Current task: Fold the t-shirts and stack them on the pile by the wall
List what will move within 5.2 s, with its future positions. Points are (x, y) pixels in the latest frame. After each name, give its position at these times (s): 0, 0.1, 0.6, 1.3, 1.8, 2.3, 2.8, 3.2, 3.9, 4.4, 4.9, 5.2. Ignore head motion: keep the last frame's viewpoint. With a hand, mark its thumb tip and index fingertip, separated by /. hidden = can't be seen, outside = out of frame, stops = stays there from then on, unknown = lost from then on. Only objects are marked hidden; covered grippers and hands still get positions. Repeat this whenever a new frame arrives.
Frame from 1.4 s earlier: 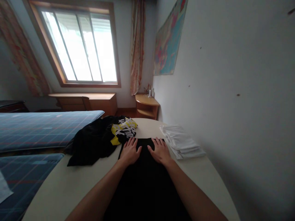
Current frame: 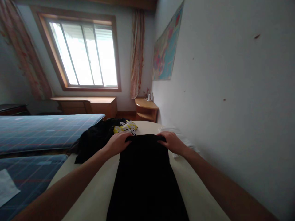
plain black t-shirt: (146, 175) (146, 179) (148, 192) (153, 191) (149, 186) (152, 192) (148, 187) (147, 187) (147, 192) (146, 189) stops
left hand: (130, 142)/(133, 137) (128, 148)/(132, 144) (130, 183)/(143, 167) (149, 157)/(151, 155) (148, 144)/(149, 143) (152, 167)/(159, 163) (157, 203)/(160, 195) (148, 201)/(156, 185) (109, 194)/(127, 177) (127, 201)/(133, 202) (137, 201)/(140, 203) (138, 203)/(141, 205)
right hand: (158, 141)/(156, 137) (162, 147)/(158, 143) (171, 173)/(161, 169) (167, 159)/(168, 147) unknown

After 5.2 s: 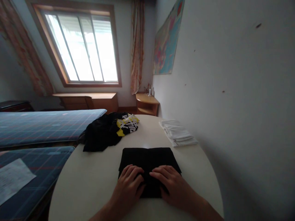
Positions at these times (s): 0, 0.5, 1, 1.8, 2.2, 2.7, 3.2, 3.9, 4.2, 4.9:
plain black t-shirt: (148, 169) (149, 170) (148, 170) (148, 171) (148, 171) (147, 172) (147, 173) (149, 176) stops
left hand: (141, 181)/(144, 182) (143, 183)/(145, 183) (130, 193)/(139, 186) (119, 178)/(127, 162) (113, 186)/(126, 178) (123, 176)/(128, 175) (114, 171)/(128, 170) (117, 187)/(123, 186) (128, 186)/(125, 190) (146, 176)/(143, 156)
right hand: (163, 185)/(149, 176) (157, 184)/(156, 189) (157, 185)/(148, 176) (151, 170)/(142, 166) (149, 189)/(141, 175) (158, 188)/(154, 183) (174, 182)/(162, 177) (178, 186)/(171, 185) (166, 182)/(169, 186) (153, 168)/(154, 153)

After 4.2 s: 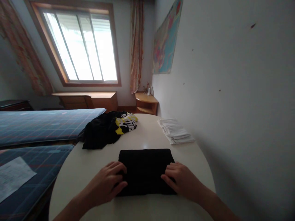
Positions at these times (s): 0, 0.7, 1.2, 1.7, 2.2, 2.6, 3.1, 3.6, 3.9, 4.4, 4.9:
plain black t-shirt: (146, 171) (146, 170) (147, 169) (155, 165) (164, 164) (163, 149) (164, 123) (176, 126) stops
left hand: (125, 181)/(123, 185) (144, 172)/(141, 153) (144, 173)/(141, 152) (150, 168)/(152, 150) (150, 170)/(159, 169) (146, 156)/(155, 153) (144, 153)/(146, 145) stops
right hand: (162, 177)/(165, 181) (151, 165)/(152, 151) (140, 150)/(143, 150) (154, 144)/(156, 146) (161, 146)/(162, 149) (162, 137)/(162, 133) (163, 113)/(164, 112) (177, 119)/(178, 121) (177, 120)/(179, 118) (166, 123)/(171, 120) (153, 140)/(154, 134)

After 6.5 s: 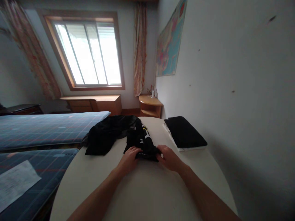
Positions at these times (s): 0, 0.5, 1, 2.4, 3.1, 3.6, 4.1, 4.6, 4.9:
black t-shirt with yellow and white print: (142, 143) (147, 151) (150, 162) (141, 186) (137, 179) (137, 181) (137, 176) (151, 168) (152, 171)
left hand: (136, 159)/(143, 152) (143, 165)/(150, 154) (141, 169)/(149, 162) (125, 151)/(124, 145) (130, 160)/(137, 152) (131, 149)/(135, 149) (113, 137)/(120, 137) (132, 147)/(127, 137) (130, 146)/(133, 144)
right hand: (157, 154)/(155, 153) (154, 167)/(151, 159) (151, 172)/(146, 152) (154, 175)/(156, 180) (131, 135)/(130, 137) (135, 131)/(134, 139) (148, 151)/(149, 152) (154, 143)/(155, 139) (157, 141)/(158, 142)

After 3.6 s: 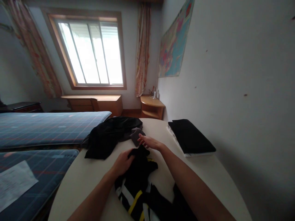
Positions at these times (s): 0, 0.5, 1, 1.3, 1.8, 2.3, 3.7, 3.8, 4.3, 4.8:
black t-shirt with yellow and white print: (141, 188) (140, 184) (155, 175) (156, 178) (159, 174) (157, 175) (147, 166) (149, 163) (153, 166) (155, 182)
left hand: (134, 154)/(139, 153) (116, 140)/(122, 141) (135, 151)/(130, 140) (134, 150)/(136, 148) (139, 154)/(140, 145) (129, 146)/(132, 145) (133, 153)/(136, 154) (131, 149)/(132, 151) (113, 170)/(113, 172) (122, 208)/(131, 180)
right hand: (139, 134)/(137, 142) (153, 156)/(153, 157) (158, 147)/(160, 143) (162, 145)/(163, 146) (166, 138)/(166, 130) (170, 138)/(167, 138) (157, 181)/(147, 175) (163, 174)/(157, 175) (205, 174)/(202, 178) outside/(180, 197)

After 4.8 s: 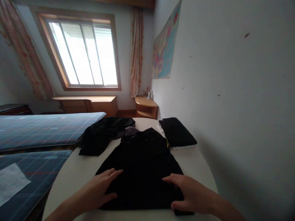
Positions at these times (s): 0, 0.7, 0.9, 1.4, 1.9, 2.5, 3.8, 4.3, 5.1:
black t-shirt with yellow and white print: (143, 170) (143, 174) (144, 174) (142, 181) (142, 178) (137, 161) (130, 168) (129, 172) (131, 166)
left hand: (113, 194)/(122, 171) (118, 190)/(126, 173) (114, 206)/(127, 186) (129, 160)/(130, 151) (120, 149)/(118, 145) (114, 127)/(114, 124) (108, 152)/(107, 147) (105, 152)/(104, 152) (142, 149)/(141, 145)
right hand: (174, 204)/(163, 180) (171, 201)/(159, 178) (176, 219)/(162, 191) (161, 174)/(156, 169) (156, 141)/(157, 139) (155, 122)/(157, 121) (142, 181)/(139, 162) unknown

